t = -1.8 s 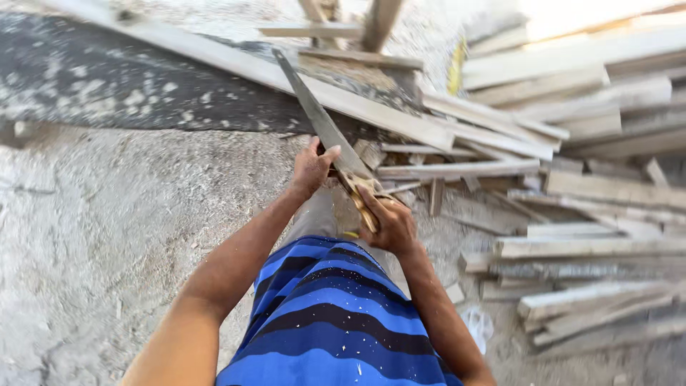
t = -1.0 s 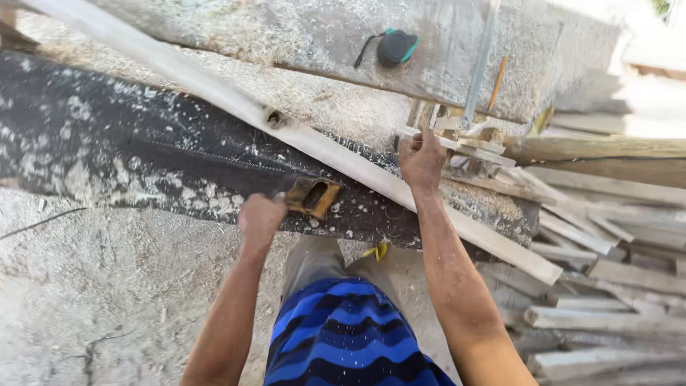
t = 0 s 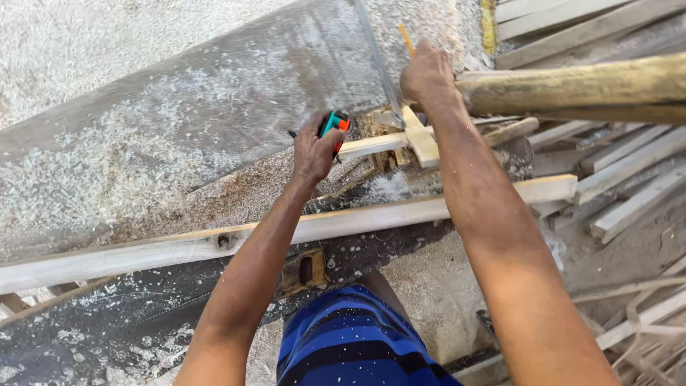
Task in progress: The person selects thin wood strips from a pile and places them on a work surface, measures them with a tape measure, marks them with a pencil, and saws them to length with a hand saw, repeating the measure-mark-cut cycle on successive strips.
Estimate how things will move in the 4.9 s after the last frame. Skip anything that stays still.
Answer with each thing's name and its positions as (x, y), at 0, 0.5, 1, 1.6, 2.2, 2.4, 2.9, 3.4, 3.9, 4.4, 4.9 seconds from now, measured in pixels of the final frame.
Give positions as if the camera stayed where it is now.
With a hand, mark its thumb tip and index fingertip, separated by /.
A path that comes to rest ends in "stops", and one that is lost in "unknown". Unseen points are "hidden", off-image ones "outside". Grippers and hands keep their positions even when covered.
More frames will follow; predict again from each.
teal and black tape measure: (333, 125) (446, 259) (460, 357) (506, 359) (483, 312) (462, 284) (410, 200) (431, 187) (425, 187) (369, 187) (286, 200)
orange pencil: (407, 41) (471, 239) outside outside outside (593, 379) (517, 254) (505, 246) (501, 219) (458, 217) (375, 222)
left hand: (339, 136)/(334, 119) (439, 258)/(441, 240) (456, 340)/(438, 319) (483, 351)/(469, 323) (466, 301)/(454, 276) (457, 275)/(444, 254) (427, 191)/(410, 184) (445, 181)/(428, 171) (438, 182)/(420, 169) (381, 184)/(369, 177) (309, 200)/(293, 192)
right hand: (416, 72)/(416, 60) (446, 238)/(451, 234) (505, 379)/(506, 376) outside outside (563, 348)/(566, 345) (487, 251)/(488, 244) (477, 247)/(477, 242) (476, 227)/(475, 221) (447, 208)/(431, 208) (354, 205)/(359, 202)

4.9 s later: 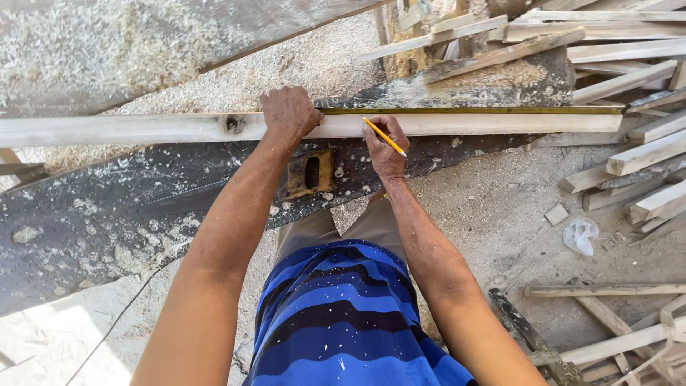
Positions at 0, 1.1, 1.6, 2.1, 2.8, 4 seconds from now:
teal and black tape measure: (294, 109) (298, 107) (296, 107) (300, 110) (277, 82) outside
orange pencil: (385, 137) (351, 137) (349, 136) (363, 137) (359, 68) outside
left hand: (319, 116)/(303, 108) (309, 107)/(302, 107) (308, 106)/(300, 104) (330, 112)/(308, 109) (307, 80)/(287, 85) outside
right hand: (365, 123)/(371, 120) (335, 120)/(341, 121) (333, 118)/(340, 119) (339, 119)/(345, 122) (343, 95)/(346, 93) (327, 1)/(327, 4)

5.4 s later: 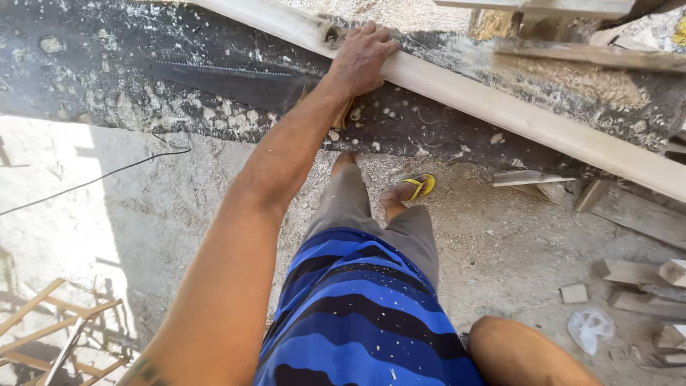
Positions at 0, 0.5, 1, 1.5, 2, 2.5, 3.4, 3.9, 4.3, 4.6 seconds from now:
hand saw with wooden handle: (252, 88) (259, 92) (306, 103) (405, 159) (657, 270) outside outside outside outside outside
long pale wood strip with knots: (354, 48) (412, 82) (412, 82) (398, 84) (444, 103) (550, 138) (542, 138) (538, 142) stops
left hand: (381, 71)/(401, 43) (363, 122)/(334, 91) (361, 116)/(365, 107) (423, 113)/(442, 84) (467, 134)/(482, 106) (593, 166)/(623, 144) (590, 164)/(623, 137) (659, 159)/(614, 144) stops
right hand: outside (440, 141)/(447, 126) (404, 157)/(389, 140) (443, 203)/(436, 189) outside/(674, 322) (680, 331)/outside outside outside (685, 255)/outside outside

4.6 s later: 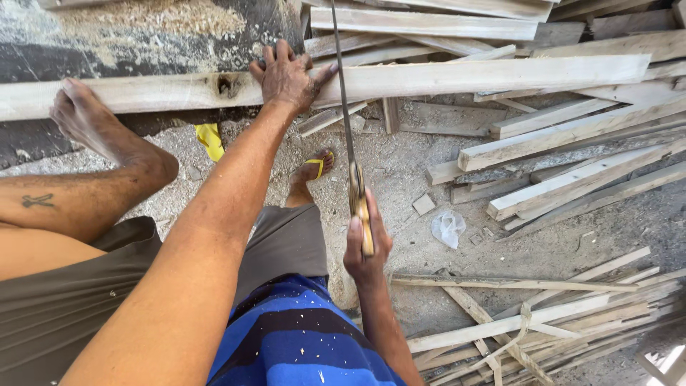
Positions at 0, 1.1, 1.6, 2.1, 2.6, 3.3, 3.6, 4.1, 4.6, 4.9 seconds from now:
hand saw with wooden handle: (349, 139) (347, 149) (346, 134) (347, 128) (344, 111) (345, 127) (344, 92) (343, 87) (338, 80) (340, 90)
long pale wood strip with knots: (220, 90) (208, 94) (205, 94) (199, 94) (197, 94) (188, 94) (191, 94) (192, 95) (186, 95) (182, 96)
left hand: (336, 69)/(311, 65) (331, 122)/(312, 69) (329, 123)/(311, 71) (327, 123)/(312, 77) (325, 124)/(308, 78) (324, 125)/(309, 83) (324, 123)/(308, 79) (324, 120)/(308, 77) (319, 117)/(306, 69) (318, 123)/(306, 82)
right hand: (359, 217)/(372, 188) (353, 232)/(371, 207) (351, 227)/(368, 197) (349, 218)/(368, 185) (350, 199)/(365, 165) (352, 214)/(366, 176) (344, 162)/(361, 132) (336, 154)/(357, 117) (333, 142)/(350, 114) (337, 148)/(355, 119)

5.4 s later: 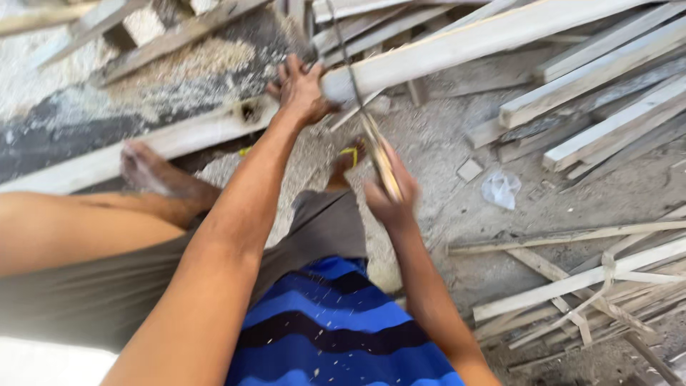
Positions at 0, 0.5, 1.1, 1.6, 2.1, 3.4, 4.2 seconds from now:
hand saw with wooden handle: (360, 102) (364, 117) (344, 51) (345, 58) (363, 120) (365, 143) (345, 70)
left hand: (345, 111)/(322, 68) (344, 106)/(326, 70) (344, 113)/(324, 71) (342, 114)/(323, 77) (318, 112)/(320, 79) (387, 83)/(406, 39) (392, 81)/(403, 41)
right hand: (373, 175)/(381, 133) (385, 190)/(390, 150) (358, 114)/(359, 75) (356, 119)/(361, 79) (382, 196)/(390, 161) (383, 211)/(390, 182) (355, 131)/(364, 97)

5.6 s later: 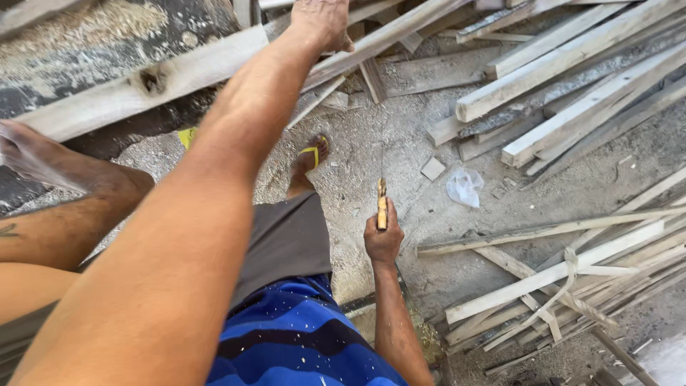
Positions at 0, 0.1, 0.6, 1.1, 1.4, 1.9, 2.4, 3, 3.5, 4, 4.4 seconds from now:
hand saw with wooden handle: (383, 177) (393, 172) (314, 77) (53, 123) outside outside outside (149, 76) (250, 75) (325, 54) (312, 54)
long pale wood strip with knots: (139, 90) (139, 90) (139, 90) (139, 90) (139, 90) outside (43, 136) (4, 161) (131, 106) (171, 81) (162, 82)
short pale wood piece: (281, 3) outside outside stops
left hand: (351, 56)/outside (345, 66)/(345, 11) (277, 56)/(276, 58) (147, 141)/(162, 137) (32, 149)/(54, 136) (35, 97)/(8, 68) (103, 108)/(97, 92) (94, 110)/(88, 90) (221, 77)/(214, 65) (289, 74)/(260, 6) (240, 62)/(236, 25)
right hand: (376, 215)/(388, 198) (385, 210)/(399, 193) (358, 167)/(363, 132) (215, 231)/(155, 183) (140, 180)/(52, 139) outside (104, 133)/(65, 84) (214, 151)/(202, 112) (297, 171)/(302, 137) (345, 149)/(356, 109) (327, 157)/(347, 93)

